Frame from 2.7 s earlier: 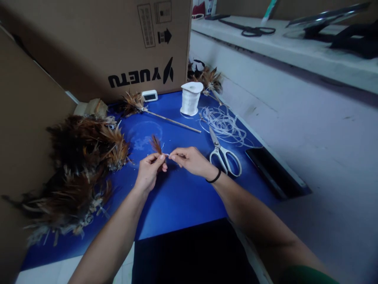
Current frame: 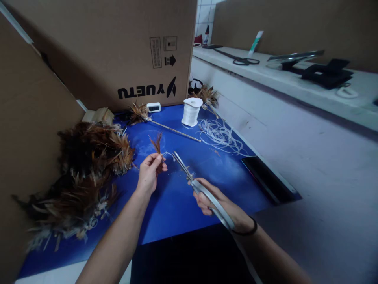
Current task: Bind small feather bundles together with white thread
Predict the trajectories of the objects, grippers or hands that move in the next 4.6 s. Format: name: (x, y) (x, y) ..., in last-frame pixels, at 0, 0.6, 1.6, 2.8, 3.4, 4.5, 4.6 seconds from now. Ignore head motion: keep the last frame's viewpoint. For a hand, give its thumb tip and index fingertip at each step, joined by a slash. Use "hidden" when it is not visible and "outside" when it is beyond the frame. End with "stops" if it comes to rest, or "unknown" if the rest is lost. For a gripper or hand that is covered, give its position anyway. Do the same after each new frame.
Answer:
small reddish-brown feather bundle: (158, 146) (167, 150) (162, 148) (154, 147) (155, 146) (108, 194) hidden
white-handled scissors: (200, 189) (193, 184) (198, 181) (209, 174) stops
short piece of white thread: (169, 155) (174, 161) (175, 158) (182, 161) stops
left hand: (162, 156)/(161, 158) (166, 160)/(166, 160) (164, 158)/(163, 160) (160, 155)/(157, 158) (159, 155)/(158, 159) (105, 204)/(106, 205) (103, 206)/(102, 207)
right hand: (196, 195)/(192, 186) (188, 185)/(184, 185) (192, 184)/(191, 178) (174, 159)/(174, 157) (172, 154)/(170, 152) (170, 169)/(169, 167) (170, 169)/(169, 167)

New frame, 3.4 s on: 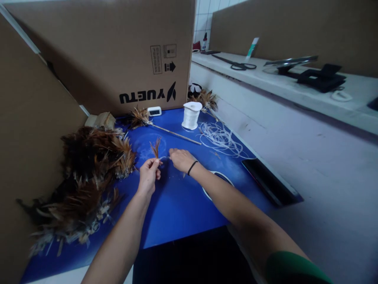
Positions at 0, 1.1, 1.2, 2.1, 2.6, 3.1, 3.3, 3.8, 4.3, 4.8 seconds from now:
small reddish-brown feather bundle: (156, 150) (110, 198) hidden hidden hidden hidden hidden hidden hidden hidden
left hand: (160, 158)/(159, 162) (108, 208)/(108, 208) (105, 209)/(104, 211) (128, 165)/(125, 166) (121, 163)/(122, 165) (121, 163)/(123, 166) (120, 162)/(121, 165) (126, 165)/(124, 165) (124, 168)/(123, 168) (122, 165)/(119, 165)
right hand: (173, 157)/(171, 155) (171, 172)/(170, 170) (171, 172)/(170, 170) (171, 172)/(170, 169) (156, 176)/(152, 173) (136, 170)/(125, 166) (136, 171)/(126, 166) (135, 170)/(127, 167) (135, 170)/(128, 168) (136, 169)/(126, 162)

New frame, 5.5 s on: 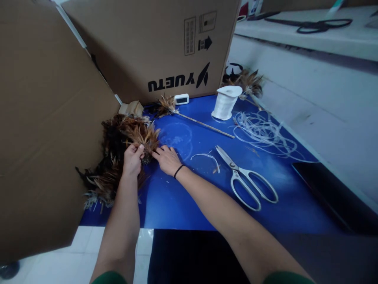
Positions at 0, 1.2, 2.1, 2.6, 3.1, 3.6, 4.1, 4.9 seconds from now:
tan and brown feather bunch: (145, 143) (185, 141) (185, 149) (188, 149) (183, 150) (186, 151) (186, 151) (193, 151)
left hand: (146, 145)/(140, 147) (191, 147)/(191, 143) (176, 145)/(176, 147) (194, 150)/(196, 150) (187, 150)/(188, 151) (192, 153)/(190, 155) (191, 154)/(191, 155) (195, 151)/(193, 159)
right hand: (158, 157)/(150, 153) (190, 156)/(189, 162) (200, 156)/(199, 164) (194, 157)/(193, 163) (192, 164)/(194, 164) (190, 165)/(186, 166) (188, 166)/(185, 168) (193, 161)/(199, 163)

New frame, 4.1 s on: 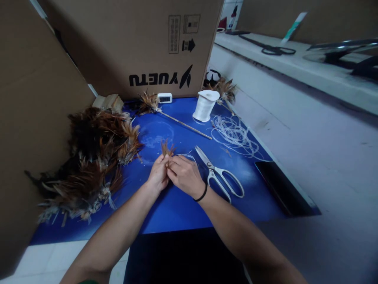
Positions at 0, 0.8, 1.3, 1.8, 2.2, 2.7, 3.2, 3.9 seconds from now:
tan and brown feather bunch: (167, 151) (173, 152) (179, 156) (185, 152) (181, 149) (178, 149) (176, 147) (191, 154)
left hand: (172, 154)/(172, 156) (175, 152)/(174, 160) (175, 151)/(182, 166) (180, 156)/(186, 164) (178, 155)/(179, 163) (178, 154)/(179, 160) (180, 156)/(179, 162) (183, 163)/(183, 170)
right hand: (169, 167)/(166, 169) (173, 161)/(179, 164) (174, 156)/(177, 163) (182, 149)/(181, 153) (177, 154)/(177, 154) (182, 151)/(183, 153) (180, 153)/(181, 152) (179, 158)/(180, 161)

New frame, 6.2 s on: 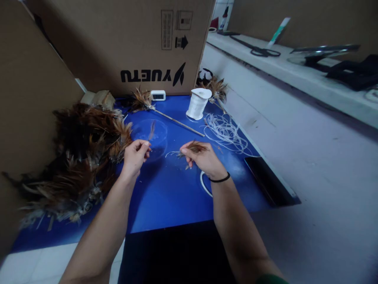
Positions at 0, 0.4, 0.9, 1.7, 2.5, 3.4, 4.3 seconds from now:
tan and brown feather bunch: (195, 149) (187, 152) (186, 152) (188, 149) (184, 152) (174, 142) (180, 143)
left hand: (151, 144)/(152, 147) (174, 159)/(173, 161) (176, 162)/(175, 165) (176, 165)/(173, 161) (170, 152)/(172, 159) (171, 153)/(171, 157) (176, 156)/(178, 167)
right hand: (182, 149)/(182, 151) (175, 155)/(177, 158) (174, 156)/(175, 157) (177, 150)/(179, 151) (173, 155)/(176, 150) (176, 150)/(182, 136) (172, 152)/(177, 163)

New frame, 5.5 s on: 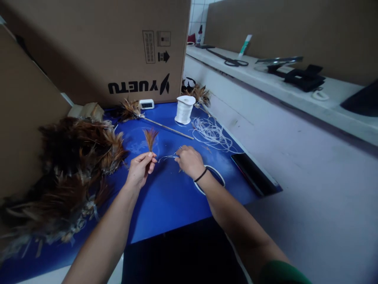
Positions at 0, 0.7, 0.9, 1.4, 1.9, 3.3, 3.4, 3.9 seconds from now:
short piece of white thread: (169, 157) (166, 157) (165, 158) (165, 157) (160, 163) (162, 159) stops
tan and brown feather bunch: (150, 143) (159, 147) (160, 149) (162, 150) (165, 153) (176, 150) (178, 150) (167, 148)
left hand: (154, 154)/(156, 156) (160, 157)/(162, 161) (161, 159)/(163, 162) (161, 160)/(163, 162) (162, 164)/(164, 170) (167, 169)/(169, 172) (169, 170)/(172, 172) (163, 161)/(166, 164)
right hand: (177, 158)/(177, 159) (171, 155)/(166, 155) (171, 156)/(165, 154) (172, 156)/(168, 154) (167, 163)/(167, 165) (168, 166)/(167, 168) (168, 164)/(167, 167) (164, 159)/(167, 161)

